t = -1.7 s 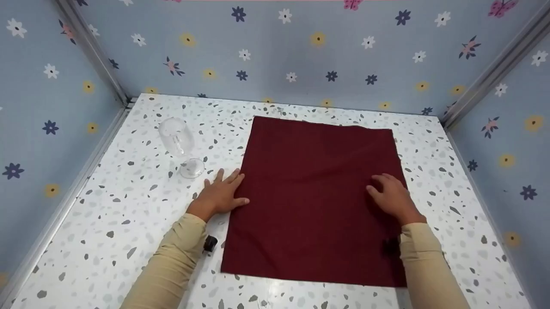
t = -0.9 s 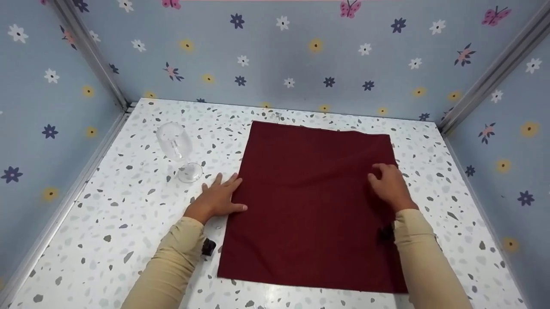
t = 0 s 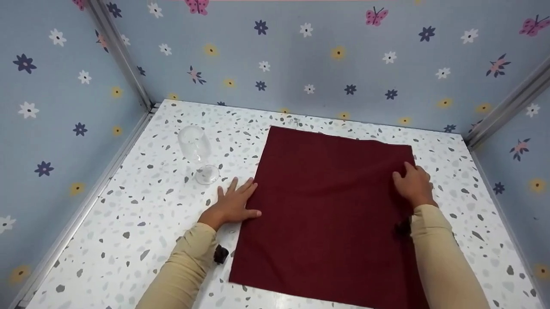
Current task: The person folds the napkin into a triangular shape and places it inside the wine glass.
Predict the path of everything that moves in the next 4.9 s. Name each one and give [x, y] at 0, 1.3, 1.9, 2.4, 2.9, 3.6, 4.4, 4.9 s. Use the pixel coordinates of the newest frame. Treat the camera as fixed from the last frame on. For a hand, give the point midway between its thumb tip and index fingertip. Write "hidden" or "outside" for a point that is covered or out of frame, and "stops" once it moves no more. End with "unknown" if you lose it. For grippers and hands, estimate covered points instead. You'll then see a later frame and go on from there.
right hand: [394, 163] [397, 168] [398, 158] [391, 160] [388, 161] [382, 168] [371, 179] [364, 183]

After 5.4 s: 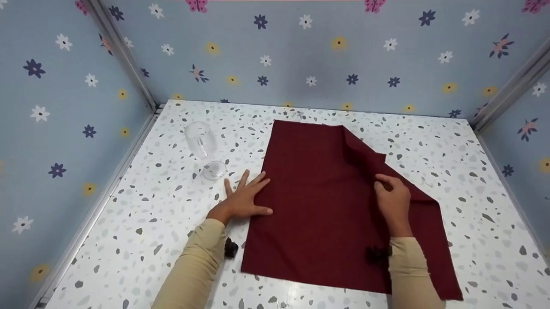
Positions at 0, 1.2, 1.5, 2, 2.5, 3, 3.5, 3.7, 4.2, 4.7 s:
dark red cloth napkin: [338, 204] [336, 205] [335, 205] [334, 206] [333, 207] [332, 208] [332, 210] [331, 211] stops
right hand: [370, 174] [363, 173] [361, 173] [359, 175] [355, 176] [353, 178] [346, 182] [343, 182] [332, 186] [327, 190]

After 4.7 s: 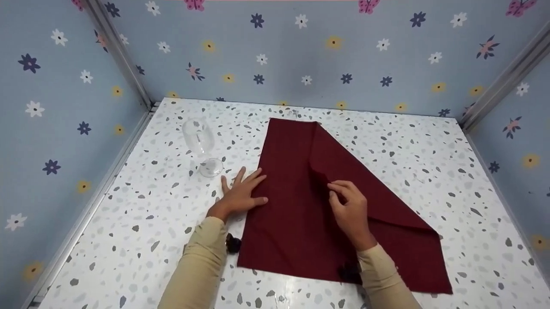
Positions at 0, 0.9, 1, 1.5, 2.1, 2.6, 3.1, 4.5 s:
dark red cloth napkin: [324, 208] [323, 209] [323, 209] [322, 210] [321, 211] [321, 212] [320, 213] [317, 217]
right hand: [323, 184] [311, 190] [311, 190] [307, 192] [303, 194] [298, 197] [291, 202] [279, 219]

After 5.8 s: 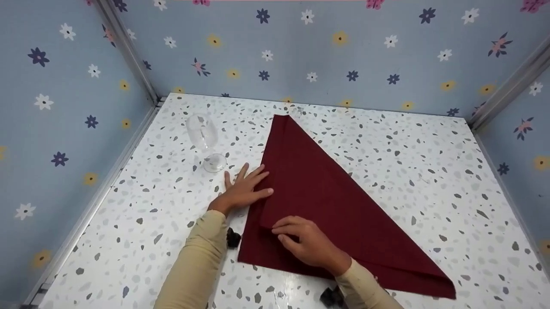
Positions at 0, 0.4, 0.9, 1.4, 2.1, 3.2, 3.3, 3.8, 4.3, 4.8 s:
right hand: [269, 230] [266, 234] [263, 240] [258, 245] [254, 253] [249, 257] [248, 256] [245, 262] [253, 254] [270, 238]

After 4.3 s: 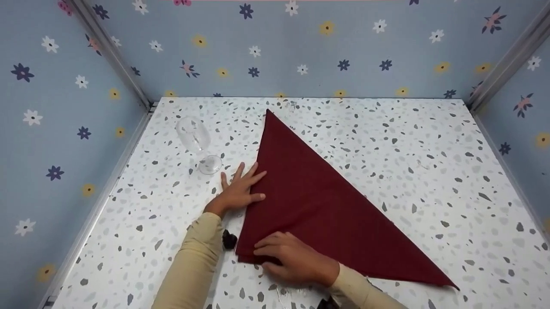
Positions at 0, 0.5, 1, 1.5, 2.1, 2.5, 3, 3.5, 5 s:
dark red cloth napkin: [314, 216] [314, 217] [314, 217] [314, 217] [314, 217] [315, 216] [315, 215] [316, 211] [323, 200]
right hand: [253, 254] [269, 236] [284, 227] [293, 224] [299, 225] [299, 227] [298, 230] [302, 225] [349, 194]

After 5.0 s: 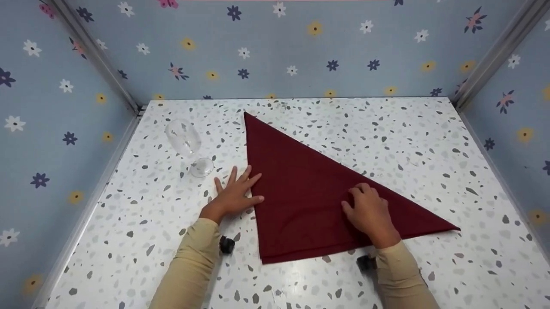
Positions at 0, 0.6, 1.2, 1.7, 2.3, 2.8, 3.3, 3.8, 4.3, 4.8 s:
dark red cloth napkin: [315, 199] [320, 195] [320, 193] [324, 189] [326, 186] [326, 186] [328, 183] [331, 177] stops
left hand: [256, 181] [258, 184] [257, 184] [262, 185] [261, 186] [262, 186] [265, 186] [270, 187] [284, 191] [284, 193]
right hand: [341, 193] [347, 187] [359, 195] [365, 193] [366, 192] [353, 199] [357, 199] [363, 193] [365, 189] [349, 197]

